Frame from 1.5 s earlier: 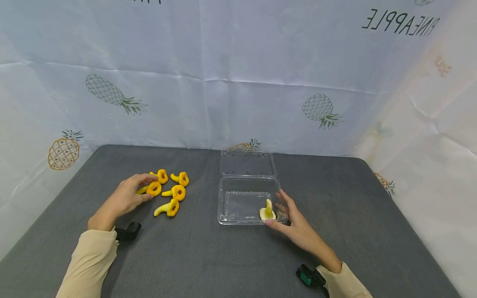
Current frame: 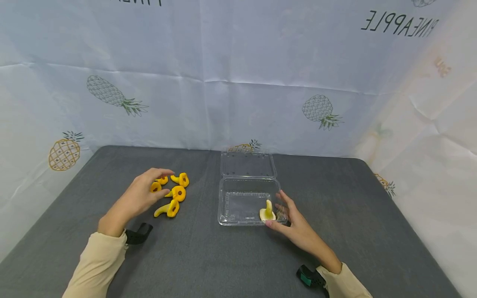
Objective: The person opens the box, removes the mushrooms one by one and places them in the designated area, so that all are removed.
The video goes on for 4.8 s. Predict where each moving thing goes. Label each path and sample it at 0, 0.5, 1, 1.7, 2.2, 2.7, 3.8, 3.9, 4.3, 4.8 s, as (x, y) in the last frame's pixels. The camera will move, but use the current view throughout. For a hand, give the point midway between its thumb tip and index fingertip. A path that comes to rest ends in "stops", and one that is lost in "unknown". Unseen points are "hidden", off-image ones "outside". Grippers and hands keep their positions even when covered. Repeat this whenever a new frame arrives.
left hand: (168, 185) (181, 188) (199, 191) (222, 192) (238, 195) (252, 205) (268, 212) (266, 212) (262, 215) (253, 216)

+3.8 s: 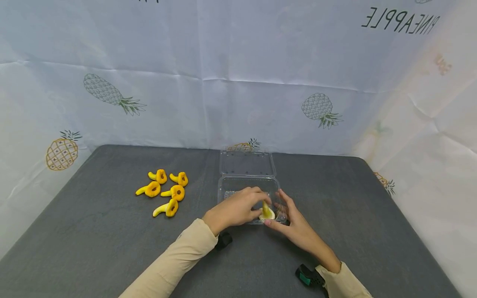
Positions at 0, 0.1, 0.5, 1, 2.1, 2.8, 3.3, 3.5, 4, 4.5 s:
yellow toy mushroom: (267, 211) (266, 211) (264, 211) (259, 212) (254, 209) (255, 211) (252, 207) (252, 207) (251, 205) (247, 202)
left hand: (267, 211) (266, 212) (262, 214) (253, 215) (257, 211) (260, 215) (259, 212) (257, 209) (256, 207) (252, 206)

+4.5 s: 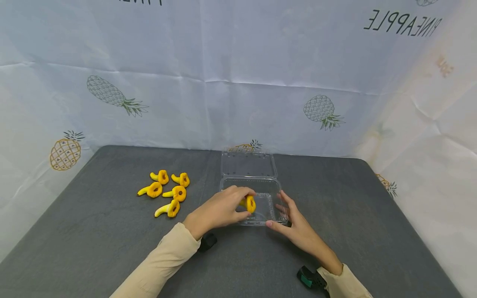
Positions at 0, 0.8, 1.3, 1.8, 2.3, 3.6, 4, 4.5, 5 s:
yellow toy mushroom: (248, 204) (236, 202) (224, 200) (207, 196) (188, 194) (145, 204) (143, 207) stops
left hand: (253, 208) (239, 206) (227, 204) (209, 199) (188, 196) (146, 206) (145, 209) stops

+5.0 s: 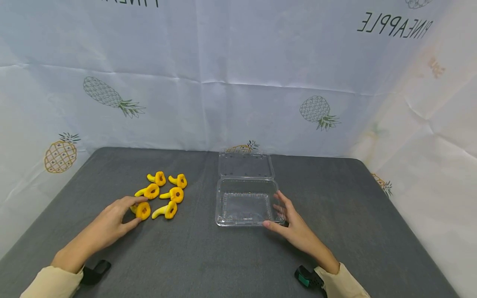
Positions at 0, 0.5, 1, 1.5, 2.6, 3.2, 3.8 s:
left hand: (142, 212) (142, 210) (141, 210) (142, 213) (142, 210) (146, 198) (165, 183)

